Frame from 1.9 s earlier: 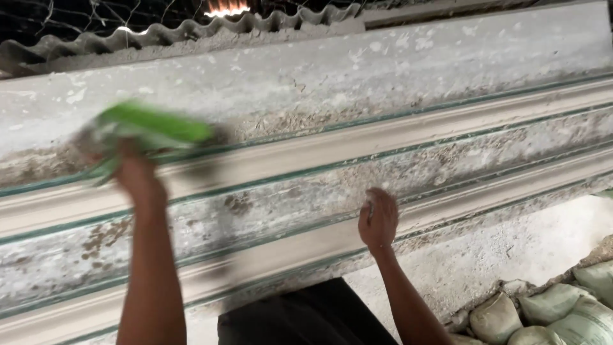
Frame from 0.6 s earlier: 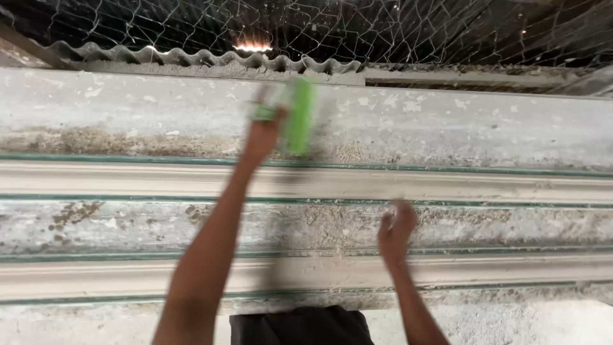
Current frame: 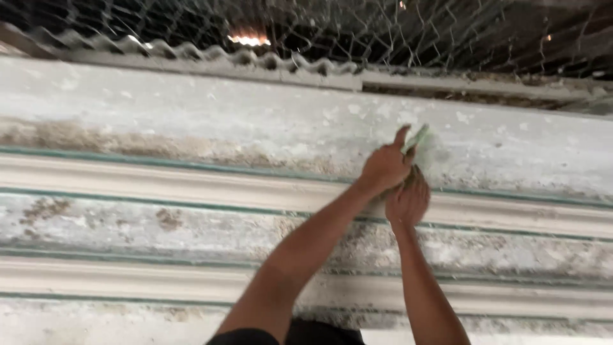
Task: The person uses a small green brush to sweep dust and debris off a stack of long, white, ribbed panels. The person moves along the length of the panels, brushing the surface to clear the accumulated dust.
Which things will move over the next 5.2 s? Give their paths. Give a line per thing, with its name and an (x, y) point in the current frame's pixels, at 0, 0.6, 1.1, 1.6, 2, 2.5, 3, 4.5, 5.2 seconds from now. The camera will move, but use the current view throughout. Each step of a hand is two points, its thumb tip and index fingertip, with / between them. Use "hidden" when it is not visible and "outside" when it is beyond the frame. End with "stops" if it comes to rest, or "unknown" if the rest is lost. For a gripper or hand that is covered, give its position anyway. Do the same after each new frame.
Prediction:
small green scrub brush: (416, 144) (316, 172) (200, 182) (326, 199) (294, 228) (186, 241) (242, 256) (134, 288) (158, 333)
left hand: (408, 151)/(404, 125) (311, 178)/(303, 168) (202, 184)/(187, 182) (312, 202)/(302, 179) (292, 239)/(275, 221) (204, 246)/(174, 240) (228, 268)/(212, 243) (136, 292)/(116, 289) (167, 320)/(137, 304)
right hand: (404, 179)/(412, 166) (403, 170)/(410, 158) (454, 213)/(446, 211) (434, 199)/(431, 194) (407, 234)/(402, 220) (399, 246)/(401, 228) (384, 257)/(389, 237) (374, 260)/(381, 242) (405, 313)/(400, 306)

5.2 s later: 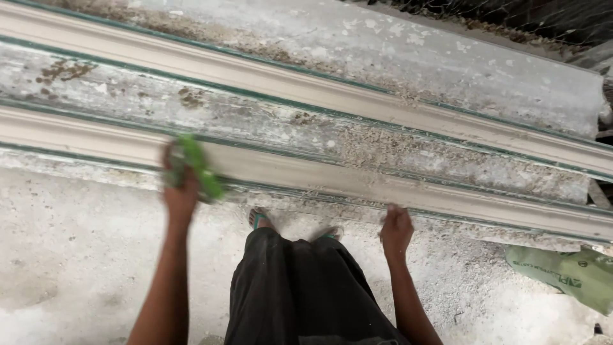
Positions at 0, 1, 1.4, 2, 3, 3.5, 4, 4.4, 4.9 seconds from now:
small green scrub brush: (193, 168) (353, 235) (255, 223) (296, 216) (425, 221) (284, 174) (253, 132) (393, 160) (246, 105)
left hand: (203, 158)/(179, 137) (352, 242)/(350, 226) (265, 224)/(238, 218) (304, 220)/(270, 217) (422, 225)/(415, 194) (278, 185)/(263, 175) (255, 123)/(241, 119) (389, 160)/(379, 131) (242, 106)/(225, 98)
right hand: (394, 206)/(389, 203) (389, 220)/(367, 228) (401, 230)/(379, 236) (426, 237)/(411, 235) (420, 225)/(410, 219) (438, 192)/(423, 185) (416, 162)/(421, 151) (412, 168)/(420, 157) (410, 160)/(418, 149)

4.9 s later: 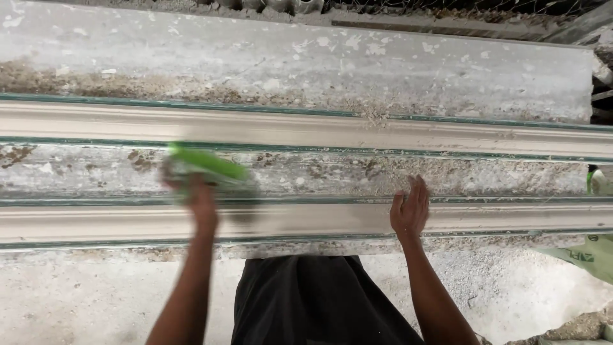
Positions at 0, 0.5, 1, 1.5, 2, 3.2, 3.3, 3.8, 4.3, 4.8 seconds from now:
small green scrub brush: (206, 170) (246, 141) (348, 157) (201, 105) (297, 81) (452, 116) (453, 106) (444, 105) (338, 45) (523, 91)
left hand: (201, 173)/(181, 167) (236, 141)/(206, 122) (345, 160)/(340, 134) (191, 102)/(176, 98) (293, 67)/(267, 53) (452, 112)/(445, 89) (447, 99)/(435, 75) (444, 118)/(434, 101) (346, 36)/(315, 24) (520, 95)/(512, 69)
right hand: (402, 190)/(410, 176) (404, 184)/(412, 169) (407, 184)/(417, 168) (396, 184)/(410, 170) (398, 187)/(408, 174) (486, 129)/(487, 115) (490, 127)/(491, 114) (486, 128)/(498, 114) (493, 131)/(502, 117) (481, 138)/(496, 123)

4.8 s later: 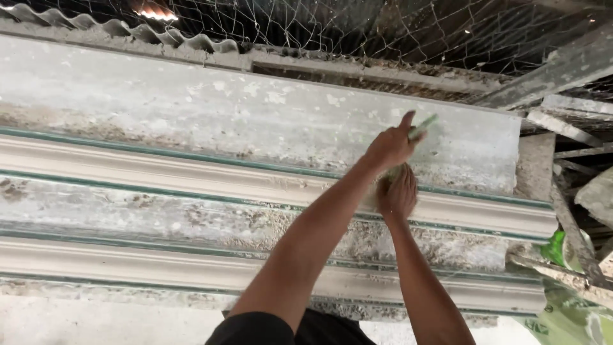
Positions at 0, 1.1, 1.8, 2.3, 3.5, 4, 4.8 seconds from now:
small green scrub brush: (418, 132) (169, 189) (176, 192) (329, 225) (337, 259) (170, 268) (171, 313)
left hand: (412, 136)/(410, 107) (163, 184)/(137, 172) (168, 193)/(151, 190) (317, 216)/(297, 196) (325, 247)/(317, 237) (172, 274)/(133, 275) (181, 312)/(142, 313)
right hand: (386, 176)/(403, 161) (417, 219)/(414, 204) (409, 236)/(402, 233) (380, 218)/(377, 204) (373, 251)/(387, 237) (374, 249)/(390, 236) (373, 306)/(362, 312)

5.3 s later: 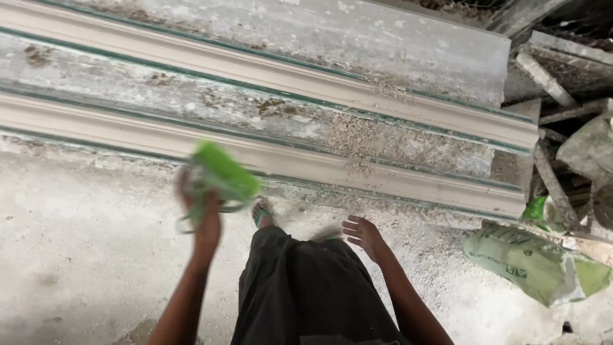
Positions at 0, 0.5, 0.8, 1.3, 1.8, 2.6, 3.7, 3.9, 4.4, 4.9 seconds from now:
small green scrub brush: (220, 178) (352, 241) (224, 192) (393, 225) (366, 213) (386, 193) (300, 124) (261, 115) (326, 108) (374, 143)
left hand: (219, 187)/(185, 170) (345, 240)/(351, 211) (235, 193)/(206, 177) (387, 221)/(386, 189) (373, 217)/(356, 190) (381, 183)/(365, 160) (292, 116)/(279, 105) (262, 120)/(243, 103) (311, 105)/(295, 98) (369, 136)/(366, 109)
right hand: (358, 216)/(347, 215) (381, 214)/(366, 216) (387, 224)/(373, 221) (411, 222)/(392, 221) (421, 223)/(401, 223) (414, 194)/(406, 188) (400, 151)/(406, 139) (398, 151)/(407, 139) (397, 147)/(409, 137) (395, 146)/(408, 134)

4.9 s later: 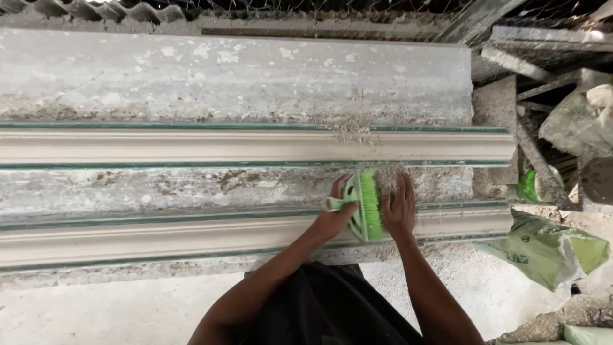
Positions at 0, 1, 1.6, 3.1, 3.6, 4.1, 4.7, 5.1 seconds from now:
small green scrub brush: (363, 205) (216, 108) (305, 95) (283, 140) (418, 108) (484, 106) (447, 92) (460, 65)
left hand: (355, 199)/(345, 168) (206, 100)/(207, 97) (307, 84)/(293, 54) (295, 138)/(286, 139) (409, 94)/(407, 102) (474, 120)/(466, 85) (455, 114)/(459, 79) (458, 62)/(443, 39)
right hand: (386, 190)/(398, 172) (386, 192)/(398, 175) (391, 199)/(398, 182) (472, 130)/(475, 120) (478, 123)/(482, 109) (475, 126)/(475, 116) (492, 122)/(490, 108) (500, 120)/(496, 109)

